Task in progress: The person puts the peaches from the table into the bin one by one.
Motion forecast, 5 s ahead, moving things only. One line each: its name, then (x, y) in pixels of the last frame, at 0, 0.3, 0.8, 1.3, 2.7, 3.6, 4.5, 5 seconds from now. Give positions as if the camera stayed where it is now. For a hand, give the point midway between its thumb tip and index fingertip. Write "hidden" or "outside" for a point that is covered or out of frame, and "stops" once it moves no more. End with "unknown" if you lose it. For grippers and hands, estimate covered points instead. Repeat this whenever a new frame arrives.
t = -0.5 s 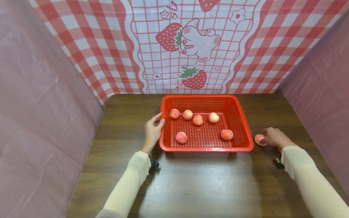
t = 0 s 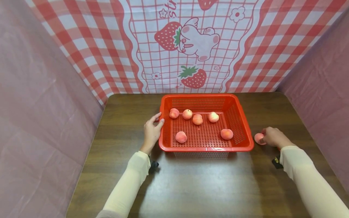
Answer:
pale pink peach: (260, 139) (260, 139) (260, 139) (262, 134) (263, 115) (252, 107) (234, 103) (226, 106)
right hand: (264, 137) (264, 138) (264, 138) (265, 132) (265, 113) (254, 105) (236, 102) (229, 105)

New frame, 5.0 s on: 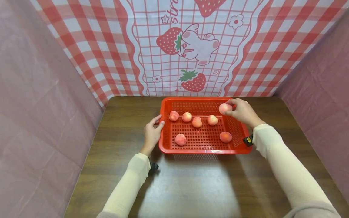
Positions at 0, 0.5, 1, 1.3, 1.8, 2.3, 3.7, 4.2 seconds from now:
pale pink peach: (225, 109) (220, 113) (218, 119) (216, 122) (216, 127) (217, 130) stops
right hand: (227, 108) (222, 111) (219, 118) (218, 121) (217, 126) (217, 129) (220, 125) (225, 120)

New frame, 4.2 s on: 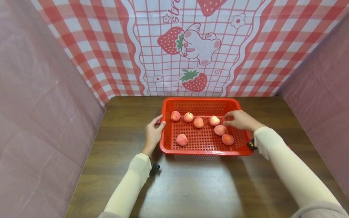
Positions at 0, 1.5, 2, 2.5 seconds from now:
right hand: (226, 121) (250, 122) (252, 124) (257, 129)

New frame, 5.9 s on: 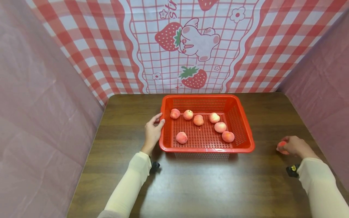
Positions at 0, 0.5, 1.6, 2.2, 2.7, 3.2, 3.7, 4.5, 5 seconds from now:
red-orange peach: hidden (281, 140) (271, 127) (265, 126) (264, 126) (255, 119) (248, 119) (238, 121) (235, 123)

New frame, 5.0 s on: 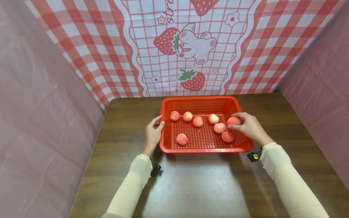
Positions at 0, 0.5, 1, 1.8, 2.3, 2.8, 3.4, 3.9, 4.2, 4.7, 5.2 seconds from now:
red-orange peach: (233, 123) (227, 126) (223, 130) (217, 136) (216, 139) (216, 141) stops
right hand: (232, 121) (227, 124) (222, 128) (217, 136) (215, 139) stops

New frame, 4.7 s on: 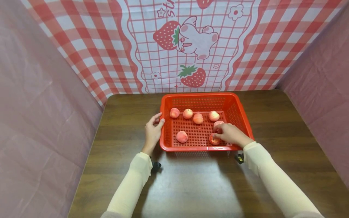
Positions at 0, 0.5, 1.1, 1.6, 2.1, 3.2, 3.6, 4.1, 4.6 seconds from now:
right hand: (216, 135) (216, 137) (224, 127) (237, 119) (245, 114) (247, 119) stops

